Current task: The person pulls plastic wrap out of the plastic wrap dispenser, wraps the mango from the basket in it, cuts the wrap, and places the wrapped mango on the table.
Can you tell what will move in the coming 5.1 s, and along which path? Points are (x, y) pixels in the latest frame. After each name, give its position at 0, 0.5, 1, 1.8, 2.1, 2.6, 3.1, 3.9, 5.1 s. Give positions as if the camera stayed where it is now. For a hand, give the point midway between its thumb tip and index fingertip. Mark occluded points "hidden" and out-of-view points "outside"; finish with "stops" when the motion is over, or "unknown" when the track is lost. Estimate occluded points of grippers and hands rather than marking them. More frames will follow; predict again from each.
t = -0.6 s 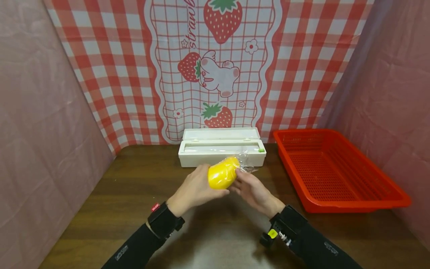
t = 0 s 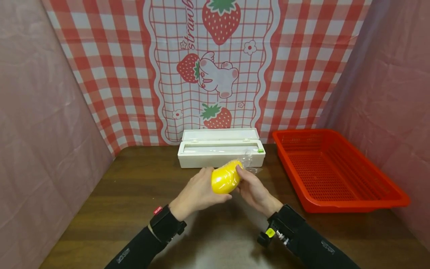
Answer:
yellow mango in plastic wrap: (226, 177) (228, 181) (231, 186) (230, 191) (229, 193) (228, 196) (227, 197) (226, 200) (227, 196)
left hand: (229, 185) (231, 189) (231, 193) (230, 196) (229, 197) (228, 198) (228, 201) (229, 203) (230, 195)
right hand: (236, 166) (238, 166) (239, 164) (236, 170) (234, 173) (232, 182) (228, 189) (227, 194) (231, 196)

